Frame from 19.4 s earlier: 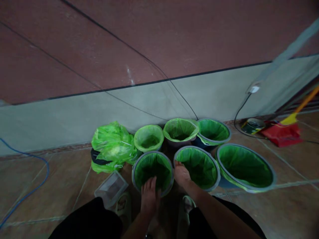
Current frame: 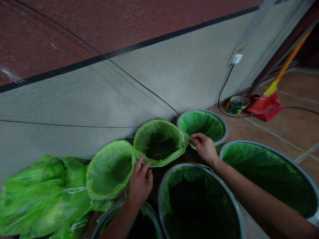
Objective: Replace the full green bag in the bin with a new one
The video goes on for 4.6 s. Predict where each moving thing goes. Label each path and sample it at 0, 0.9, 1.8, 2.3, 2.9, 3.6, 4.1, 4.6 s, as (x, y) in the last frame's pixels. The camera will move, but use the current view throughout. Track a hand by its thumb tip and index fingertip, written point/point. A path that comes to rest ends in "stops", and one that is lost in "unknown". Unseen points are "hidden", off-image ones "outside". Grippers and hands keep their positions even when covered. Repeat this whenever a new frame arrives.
left hand: (149, 170)/(151, 162) (131, 209)/(133, 198) (154, 162)/(157, 164) (156, 160)/(157, 158) (154, 155)/(155, 154) (159, 159)/(159, 156) (144, 170)/(139, 165) (130, 190)/(133, 184)
right hand: (192, 140)/(189, 139) (187, 191)/(183, 182) unknown

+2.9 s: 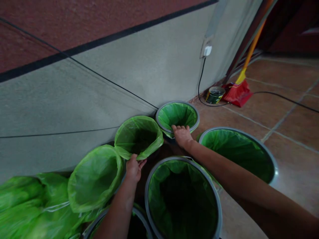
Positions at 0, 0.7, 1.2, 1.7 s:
left hand: (138, 156)/(139, 155) (143, 159)/(143, 156) (128, 173)/(124, 168) (117, 195)/(122, 188)
right hand: (176, 133)/(173, 129) (208, 174)/(205, 172) (183, 135)/(178, 129) (185, 136)/(182, 137)

